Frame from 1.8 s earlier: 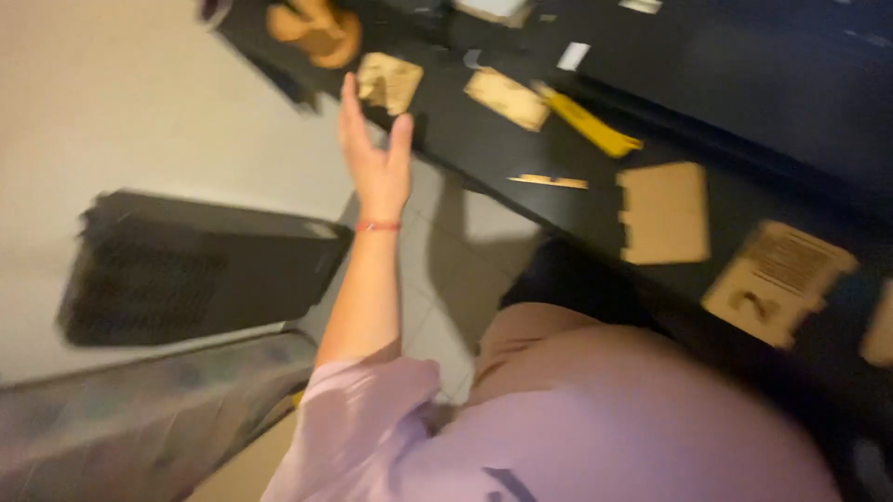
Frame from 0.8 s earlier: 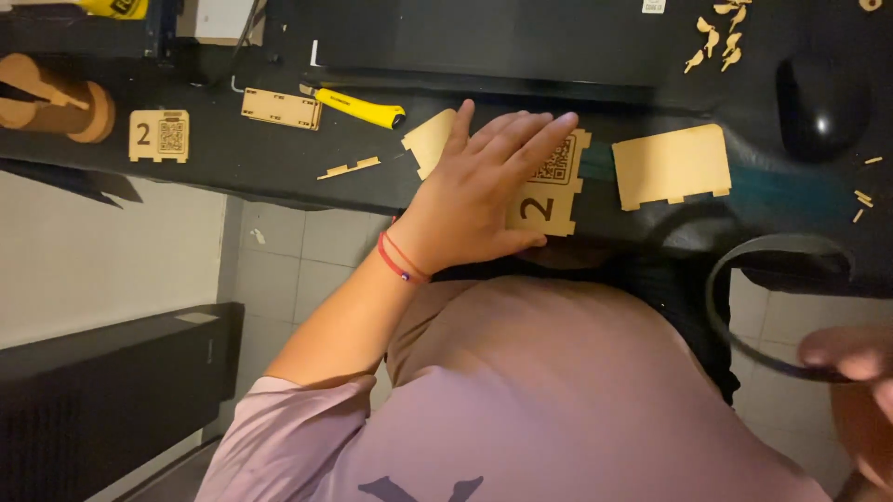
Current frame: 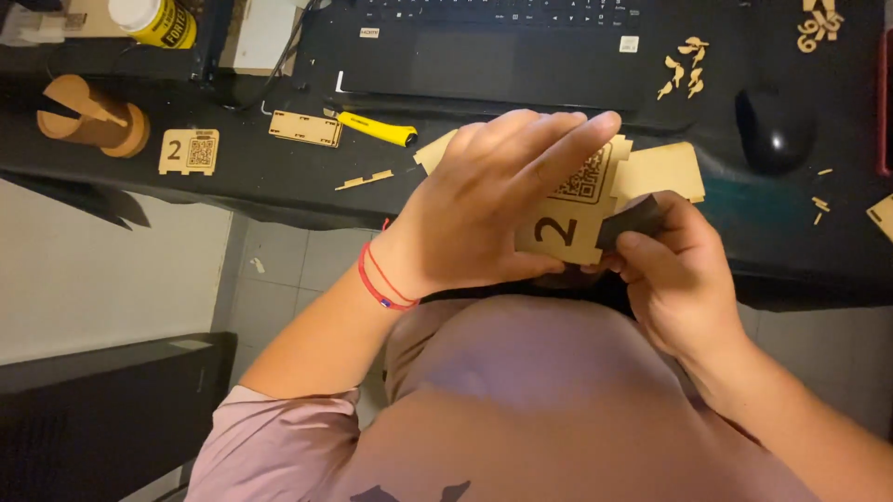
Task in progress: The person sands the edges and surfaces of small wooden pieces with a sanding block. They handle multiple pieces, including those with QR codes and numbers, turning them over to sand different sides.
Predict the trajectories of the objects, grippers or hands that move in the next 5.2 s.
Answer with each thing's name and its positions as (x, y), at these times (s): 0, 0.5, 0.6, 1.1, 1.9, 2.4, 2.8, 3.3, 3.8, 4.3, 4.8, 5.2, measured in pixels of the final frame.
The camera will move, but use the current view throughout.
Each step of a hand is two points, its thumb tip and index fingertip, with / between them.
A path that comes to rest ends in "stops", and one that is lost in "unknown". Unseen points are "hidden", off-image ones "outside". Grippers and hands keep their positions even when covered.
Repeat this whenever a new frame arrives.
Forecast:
wooden plaque with number 2 and QR code: (576, 199) (582, 181) (596, 176) (621, 182) (664, 201) (676, 210) (647, 182) (660, 210) (659, 229) (665, 234) (652, 230) (668, 231)
dark gray sandpaper strip: (631, 223) (647, 215) (665, 210) (759, 193) (873, 125) (719, 155) (781, 135) (729, 199) (831, 202) (769, 210) outside outside
left hand: (591, 254)/(609, 126) (604, 252)/(601, 113) (604, 273)/(596, 108) (615, 210)/(641, 172) (626, 217)/(668, 197) (646, 229)/(658, 221) (644, 214)/(625, 204) (643, 224)/(639, 225) (695, 246)/(662, 254) (714, 255)/(692, 239) (681, 235)/(680, 245) (699, 242)/(682, 245)
right hand: (622, 245)/(627, 236) (619, 233)/(622, 222) (624, 229)/(633, 220) (757, 193)/(734, 183) (746, 227)/(703, 193) (741, 209)/(720, 207) (723, 184)/(734, 171) (764, 220)/(732, 193) (749, 234)/(718, 214) (746, 233)/(743, 206) (724, 233)/(696, 223) (773, 241)/(722, 219)

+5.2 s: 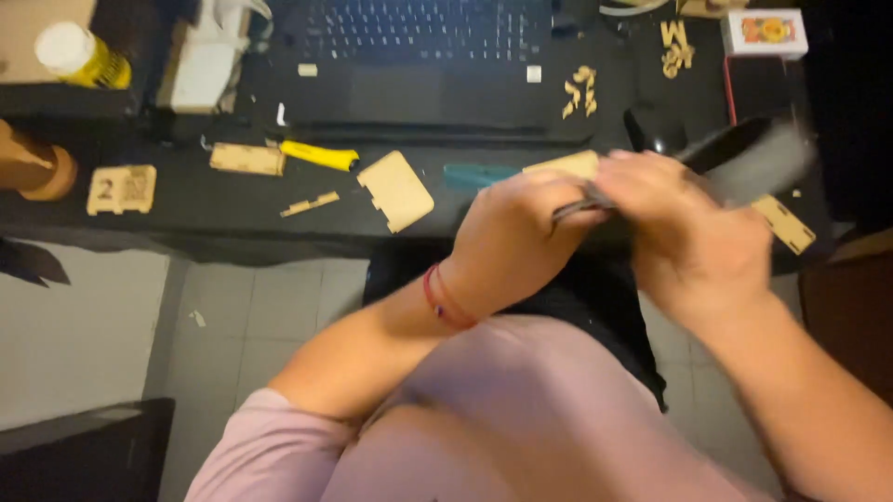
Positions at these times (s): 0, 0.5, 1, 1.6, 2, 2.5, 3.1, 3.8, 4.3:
wooden plaque with number 2 and QR code: (576, 209) (578, 196) (518, 170) (585, 141) (584, 144) (594, 145) (585, 133) (581, 123) (582, 126)
dark gray sandpaper strip: (733, 165) (658, 163) (598, 171) (674, 113) (652, 168) (683, 144) (674, 132) (667, 122) (668, 125)
left hand: (596, 209)/(586, 215) (593, 211)/(598, 200) (458, 130)/(510, 112) (522, 139)/(529, 92) (503, 138)/(525, 96) (515, 149)/(537, 108) (512, 141)/(532, 104) (502, 131)/(529, 103) (497, 134)/(529, 106)
right hand: (646, 199)/(607, 184) (647, 176)/(629, 161) (578, 199)/(559, 177) (653, 158)/(643, 113) (619, 188)/(609, 142) (647, 175)/(648, 134) (637, 165)/(646, 127) (632, 154)/(638, 116) (636, 153)/(642, 120)

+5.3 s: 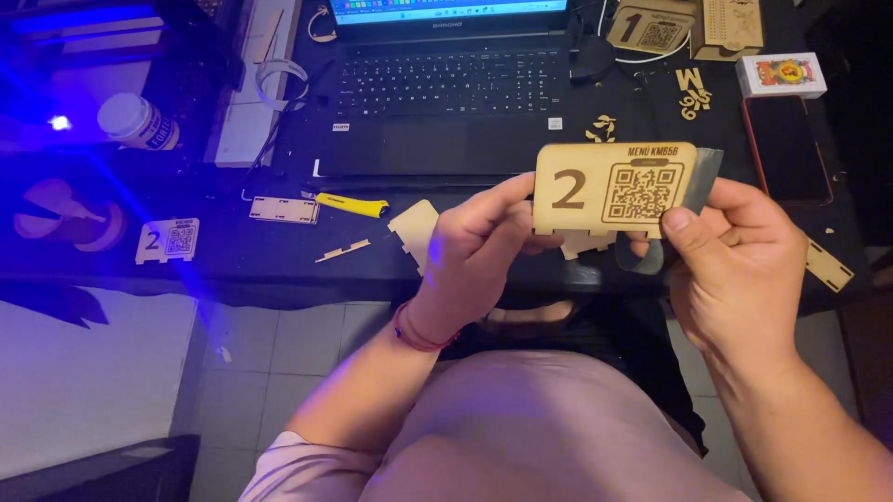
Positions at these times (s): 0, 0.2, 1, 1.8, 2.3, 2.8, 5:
wooden plaque with number 2 and QR code: (614, 188) (613, 189) (604, 193) (596, 186) (625, 206) (581, 195) (289, 264)
dark gray sandpaper strip: (700, 183) (700, 183) (688, 189) (679, 220) (623, 261) (575, 279) (526, 342)
left hand: (525, 208)/(558, 177) (527, 209)/(560, 179) (544, 219)/(556, 186) (551, 220)/(540, 223) (595, 245)/(571, 262) (539, 228)/(520, 256) (281, 279)/(297, 229)
right hand: (667, 216)/(666, 180) (664, 215)/(660, 183) (656, 219)/(657, 186) (660, 248)/(661, 210) (602, 258)/(616, 244) (569, 292)/(567, 273) (531, 293)/(513, 275)

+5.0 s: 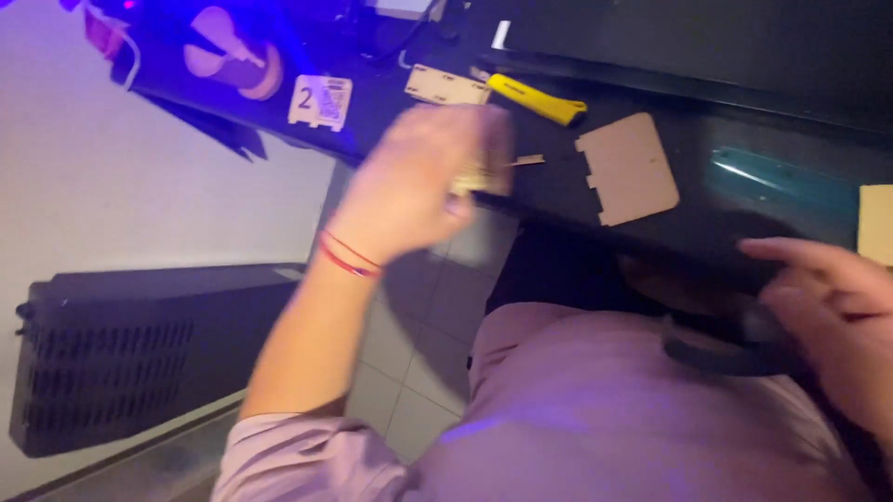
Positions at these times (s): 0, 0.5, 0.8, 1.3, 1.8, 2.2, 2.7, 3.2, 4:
wooden plaque with number 2 and QR code: (474, 179) (429, 131) stops
dark gray sandpaper strip: (739, 349) (792, 356) (827, 361) outside outside outside outside outside hidden
wooden plaque engraved KM 656: (628, 169) (628, 169) (628, 169) (644, 193) outside (879, 294) outside outside outside
left hand: (464, 198)/(500, 137) (518, 202)/(545, 134) (656, 258)/(685, 200) (638, 252)/(640, 136) outside (838, 332)/outside (883, 474)/outside (841, 479)/outside (647, 486)/(759, 192)

